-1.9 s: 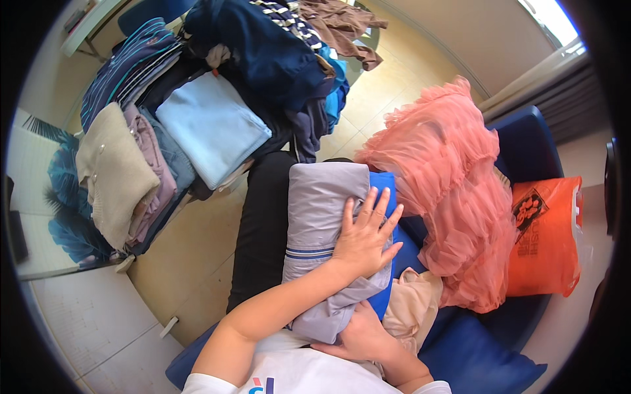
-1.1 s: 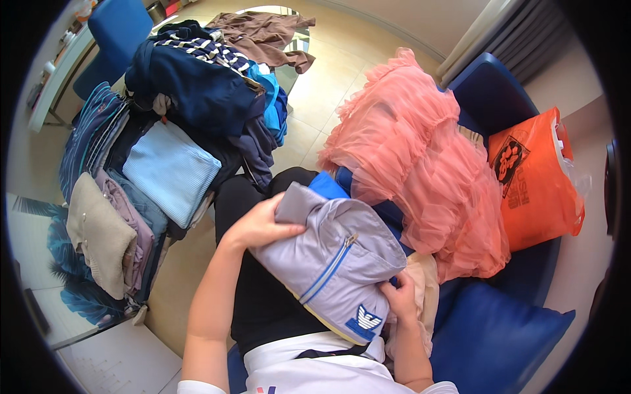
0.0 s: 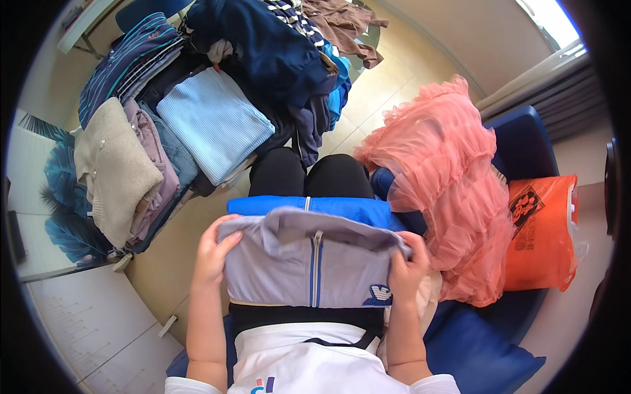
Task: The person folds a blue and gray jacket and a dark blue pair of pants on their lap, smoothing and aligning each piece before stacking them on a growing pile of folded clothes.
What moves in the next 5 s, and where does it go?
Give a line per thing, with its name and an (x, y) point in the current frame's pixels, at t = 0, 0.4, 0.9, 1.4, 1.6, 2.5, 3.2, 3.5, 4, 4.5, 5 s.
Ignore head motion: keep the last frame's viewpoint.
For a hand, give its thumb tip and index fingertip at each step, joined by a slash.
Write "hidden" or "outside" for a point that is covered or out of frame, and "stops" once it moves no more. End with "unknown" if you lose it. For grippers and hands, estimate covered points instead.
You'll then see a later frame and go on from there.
blue and gray zip jacket: (314, 254) (314, 252) (311, 245) (309, 250) (314, 248) (312, 247) (313, 254) (315, 260) (327, 262) (334, 270) (321, 266)
left hand: (238, 240)/(235, 226) (237, 226)/(235, 218) (213, 238)/(215, 229) (223, 229)/(224, 214) (234, 230)/(226, 206) (292, 219)/(287, 186) (288, 211)/(279, 217) (300, 221)/(290, 204) (348, 286)/(354, 268) (356, 351)/(373, 343) (348, 327)/(367, 317)
right hand: (390, 244)/(393, 240) (391, 237)/(397, 236) (401, 252)/(399, 246) (380, 257)/(388, 237) (335, 262)/(332, 232) (331, 233)/(347, 196) (356, 202)/(356, 199) (398, 212)/(386, 209) (400, 269)/(394, 253) (397, 292)/(387, 288) (353, 274)/(353, 275)

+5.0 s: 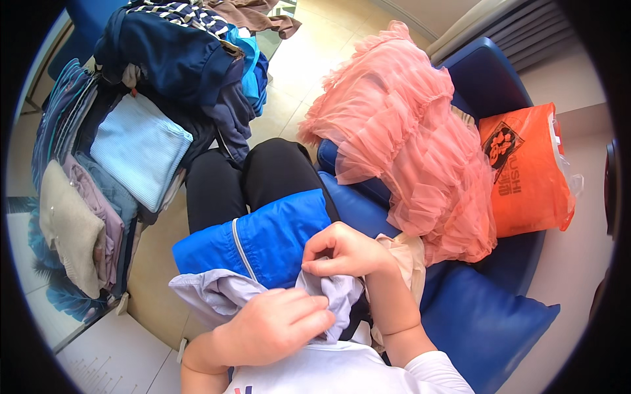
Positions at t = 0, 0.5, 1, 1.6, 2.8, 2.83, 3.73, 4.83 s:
left hand: (310, 331)/(325, 319) (308, 258)/(305, 243) (303, 236)/(297, 228) (189, 259)/(181, 235) (221, 266)/(224, 254) (221, 262)/(221, 253) (225, 244)/(217, 248) (221, 216)/(213, 236)
right hand: (307, 270)/(309, 270) (348, 219)/(313, 221) (331, 226)/(331, 225) (288, 239)/(290, 231) (284, 224)/(288, 216) (284, 225)/(287, 215) (318, 218)/(326, 209) (294, 197)/(303, 191)

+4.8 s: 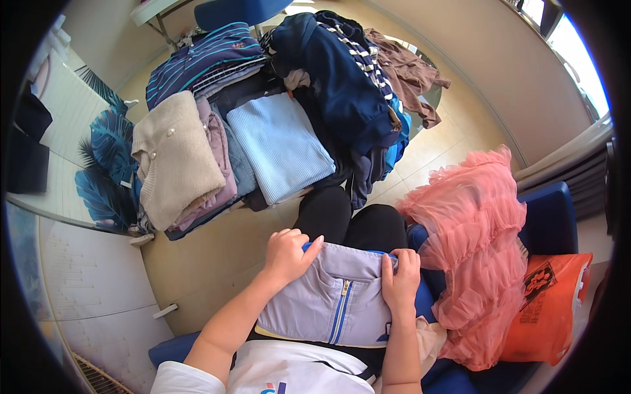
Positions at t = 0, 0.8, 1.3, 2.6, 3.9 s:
blue and gray zip jacket: (335, 295) (334, 291) (332, 288) (336, 295) (267, 147)
left hand: (321, 241)/(302, 252) (317, 236)/(299, 248) (316, 237)/(299, 245) (283, 294)/(272, 268) (294, 139)/(282, 104)
right hand: (385, 257)/(393, 256) (380, 250)/(389, 254) (383, 247)/(385, 252) (387, 306)/(390, 295) (275, 183)/(275, 184)

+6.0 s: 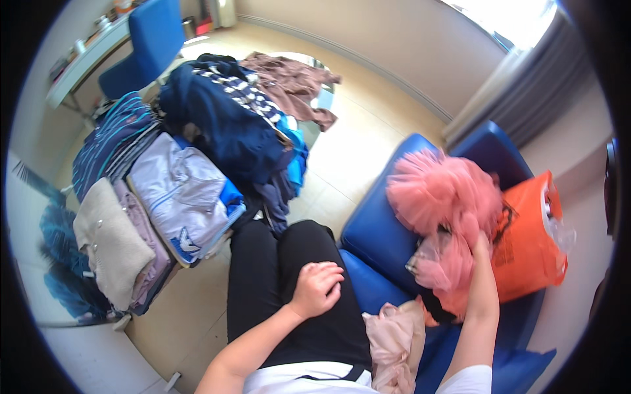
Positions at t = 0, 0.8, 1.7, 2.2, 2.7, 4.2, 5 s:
dark blue pants with white stripes: (225, 123) (208, 122) (244, 216) (274, 197) (321, 205) (333, 292) (299, 309)
left hand: (341, 285)/(344, 280) (335, 285)/(338, 276) (213, 127)/(246, 124) (272, 39)/(282, 15) (408, 311)/(433, 298) (220, 304)/(247, 303) (225, 323)/(222, 313)
right hand: (482, 235)/(482, 233) (254, 140)/(265, 128) (386, 339)/(400, 325) (381, 296)/(389, 298) (384, 231)/(356, 208) (281, 355)/(274, 335) (311, 273)/(320, 256)

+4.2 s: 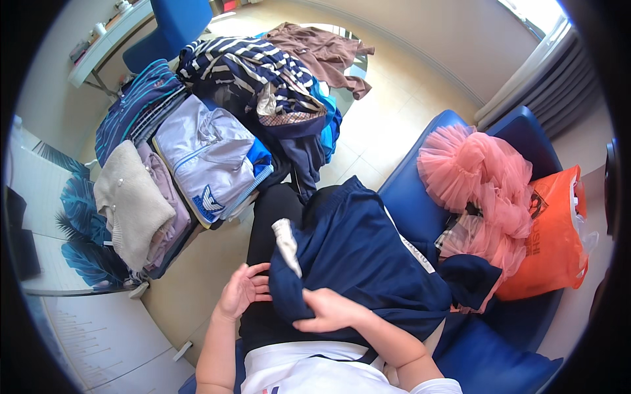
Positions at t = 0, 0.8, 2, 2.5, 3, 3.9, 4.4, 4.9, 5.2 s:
dark blue pants with white stripes: (363, 261) (328, 277) (338, 287) (346, 286) (345, 289) (307, 305) (318, 284) (328, 279) (348, 276)
left hand: (245, 264)/(273, 267) (247, 285)/(246, 275) (274, 303)/(284, 280) (252, 259)/(252, 244) (255, 318)/(253, 301) (178, 315)/(171, 290) (145, 329)/(148, 300) (207, 298)/(204, 289) (313, 312)/(318, 294)
right hand: (298, 324)/(295, 303) (342, 241)/(354, 224) (409, 292)/(412, 270) (411, 281)/(426, 278) (405, 307)/(413, 288) (371, 307)/(373, 283) (447, 249)/(460, 239) (409, 290)/(410, 278) (410, 284)/(411, 280)

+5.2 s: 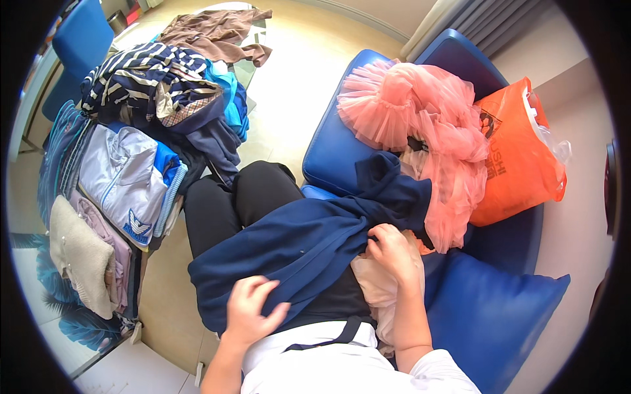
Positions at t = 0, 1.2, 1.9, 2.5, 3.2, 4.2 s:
dark blue pants with white stripes: (301, 251) (341, 268) (329, 276) (305, 256) (331, 262) (329, 267)
left hand: (277, 300)/(273, 281) (287, 301)/(273, 283) (231, 371)/(236, 359) (255, 252)/(249, 236) (349, 192)/(328, 177) (386, 232)/(404, 215)
right hand: (372, 240)/(372, 235) (468, 243)/(481, 201) (432, 216)/(417, 193) (360, 219)/(372, 208) (418, 264)/(402, 230) (398, 241)/(413, 207)

